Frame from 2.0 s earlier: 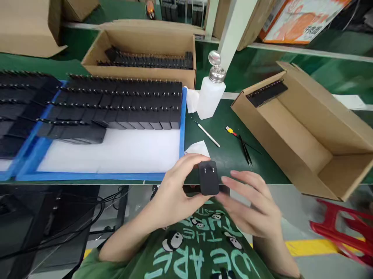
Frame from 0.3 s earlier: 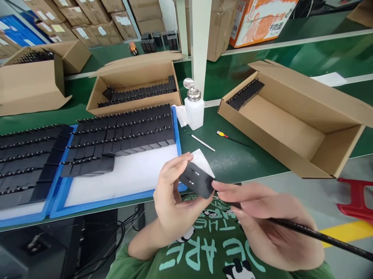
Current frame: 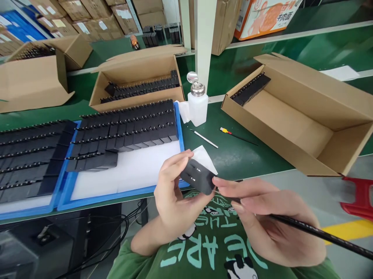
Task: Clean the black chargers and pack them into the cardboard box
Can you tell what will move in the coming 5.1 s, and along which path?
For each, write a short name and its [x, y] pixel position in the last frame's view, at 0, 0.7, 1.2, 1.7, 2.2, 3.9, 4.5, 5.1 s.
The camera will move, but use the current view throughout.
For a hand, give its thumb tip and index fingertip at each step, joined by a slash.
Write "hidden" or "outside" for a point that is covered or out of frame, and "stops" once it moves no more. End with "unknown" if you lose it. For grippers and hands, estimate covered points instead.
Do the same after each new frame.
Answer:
single black charger: [198, 176] [197, 175] [195, 172] [198, 167] [198, 169] hidden [270, 89] [270, 89]
row of four black chargers: [92, 161] [92, 161] [92, 161] [92, 161] [92, 161] [92, 164] [80, 169] [234, 161]
black tweezers: [294, 223] [289, 216] [276, 196] [231, 141] stops
left hand: [212, 183]/[192, 162] [209, 182]/[190, 163] [210, 179]/[185, 159] [211, 174]/[189, 155] [211, 173]/[194, 153] [75, 166]/[62, 155] [90, 172]/[79, 165] [222, 167]/[226, 151]
right hand: [241, 204]/[246, 213] [238, 203]/[239, 209] [242, 191]/[250, 190] [218, 167]/[218, 150] [213, 181]/[217, 168] [166, 129]/[164, 115] [88, 176]/[89, 163] [236, 172]/[239, 155]

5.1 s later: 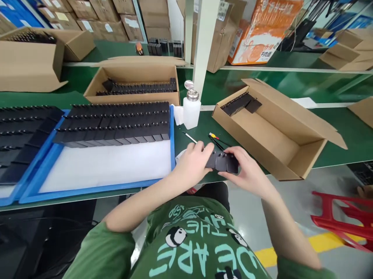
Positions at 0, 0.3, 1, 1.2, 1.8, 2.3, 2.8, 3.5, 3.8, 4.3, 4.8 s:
row of four black chargers: [219, 161] [217, 163] [197, 159] [197, 159] [197, 159] [197, 159] [199, 160] stops
white wiping cloth: [181, 157] [192, 160] [200, 160] [195, 161] [202, 161] [196, 90] [193, 94] [194, 95] [195, 156] [194, 164] [197, 167]
left hand: [208, 167]/[212, 151] [192, 165]/[193, 150] [184, 166]/[188, 164] [193, 165]/[192, 166] [197, 162]/[197, 167] [166, 160]/[168, 156] [194, 171]/[196, 148] [195, 175]/[195, 155] [195, 172]/[195, 157] [193, 170]/[194, 157] [192, 170]/[194, 158]
right hand: [220, 171]/[223, 155] [217, 175]/[222, 152] [206, 172]/[208, 145] [204, 165]/[202, 154] [204, 159]/[205, 159] [199, 93]/[194, 91] [200, 94]/[192, 97] [204, 92]/[195, 98] [205, 162]/[193, 154] [201, 180]/[192, 161] [201, 181]/[193, 169]

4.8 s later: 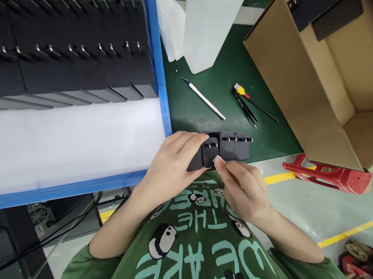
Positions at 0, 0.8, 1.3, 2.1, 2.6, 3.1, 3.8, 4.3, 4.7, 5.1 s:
row of four black chargers: [220, 150] [223, 145] [223, 146] [218, 145] [220, 143] [219, 144] [221, 145] [221, 145] [221, 145] [212, 145]
white wiping cloth: [218, 161] [218, 155] [280, 153] [237, 154] [264, 155] [277, 154] [236, 153] [252, 146] [263, 140] [190, 131]
left hand: [204, 158]/[210, 139] [215, 148]/[223, 131] [220, 156]/[224, 126] [227, 149]/[229, 128] [221, 146]/[227, 130] [227, 150]/[227, 129] [221, 146]/[227, 130] [227, 165]/[234, 127] [215, 189]/[222, 182] [225, 167]/[235, 157]
right hand: [219, 176]/[209, 162] [230, 172]/[224, 156] [284, 153]/[282, 143] [247, 165]/[238, 154] [242, 158]/[228, 149] [279, 162]/[283, 147] [243, 165]/[235, 153] unknown

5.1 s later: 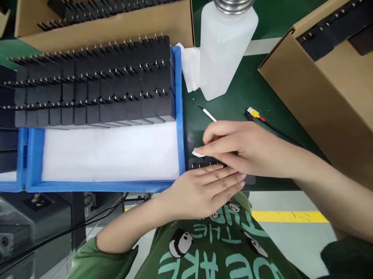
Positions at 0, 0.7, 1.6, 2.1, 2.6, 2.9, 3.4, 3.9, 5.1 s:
row of four black chargers: [219, 168] [221, 165] [218, 164] [218, 170] [229, 169] stops
black tweezers: [249, 118] [249, 118] [249, 118] [265, 136] [285, 154] [314, 182] [287, 171] [278, 172] [279, 172]
white wiping cloth: [199, 153] hidden [269, 173] [259, 154] stops
left hand: [230, 192]/[243, 183] [231, 188]/[242, 182] [229, 197]/[241, 188] [203, 190]/[189, 155] [235, 183]/[235, 152] [237, 177]/[233, 155] [234, 174]/[232, 155] [234, 174]/[231, 155] [234, 175]/[238, 159]

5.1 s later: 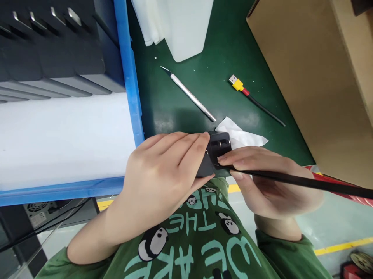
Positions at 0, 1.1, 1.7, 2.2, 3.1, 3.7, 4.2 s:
black tweezers: [297, 181] [301, 178] [306, 180] [310, 166] [329, 162] [322, 163] [318, 162]
left hand: [209, 165]/[215, 144] [210, 165]/[216, 146] [214, 166]/[214, 144] [214, 171]/[218, 143] [202, 177]/[213, 172] [201, 173]/[209, 178] [205, 175]/[214, 181]
right hand: [231, 172]/[233, 170] [231, 172]/[233, 169] [230, 172]/[230, 169] [234, 167]/[241, 160] [243, 161]/[258, 151] [240, 164]/[255, 154] [240, 163]/[255, 155]

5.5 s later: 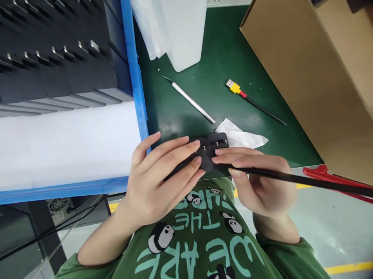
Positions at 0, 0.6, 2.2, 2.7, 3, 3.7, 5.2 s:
row of four black chargers: [200, 155] [200, 156] [200, 157] [195, 154] [190, 159] [184, 158] [184, 165]
black tweezers: [296, 179] [291, 182] [299, 178] [305, 149] [288, 159] [244, 185] [254, 178]
left hand: [194, 166]/[200, 167] [194, 166]/[198, 166] [196, 168]/[201, 168] [208, 203]/[201, 190] [177, 175]/[173, 157] [176, 198]/[175, 184] [180, 206]/[170, 207]
right hand: [228, 172]/[229, 164] [226, 172]/[225, 166] [229, 170]/[226, 165] [253, 159]/[268, 150] unknown

